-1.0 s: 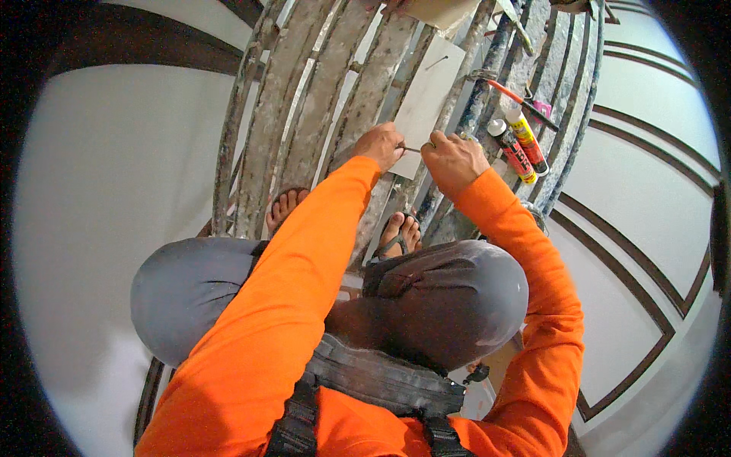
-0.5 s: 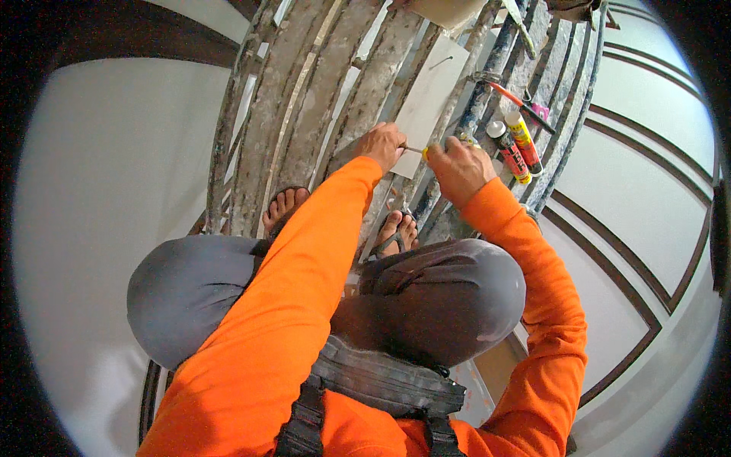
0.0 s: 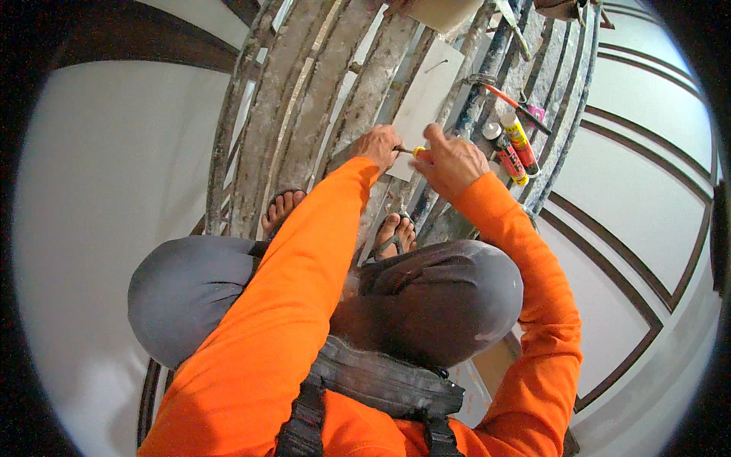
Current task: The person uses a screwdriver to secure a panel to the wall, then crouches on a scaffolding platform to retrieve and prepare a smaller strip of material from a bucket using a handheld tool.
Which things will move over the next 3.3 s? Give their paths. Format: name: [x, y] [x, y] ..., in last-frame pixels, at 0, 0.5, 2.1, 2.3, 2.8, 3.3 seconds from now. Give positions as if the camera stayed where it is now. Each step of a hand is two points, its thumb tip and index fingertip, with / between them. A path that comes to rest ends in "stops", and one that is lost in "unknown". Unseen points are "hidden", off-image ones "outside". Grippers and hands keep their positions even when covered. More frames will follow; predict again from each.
white rectangular panel strip: [425, 106] [425, 106] [417, 101] [424, 105] [237, 26] hidden
red and yellow screwdriver: [420, 152] [422, 153] [514, 166] [482, 121] [507, 90] hidden
left hand: [401, 151]/[400, 146] [404, 151]/[401, 147] [390, 172]/[358, 117] [396, 183]/[359, 122] [330, 291]/[225, 178] unknown
right hand: [425, 157]/[430, 148] [422, 156]/[428, 149] [500, 155]/[498, 158] [464, 107]/[456, 110] [488, 23]/[458, 58] unknown

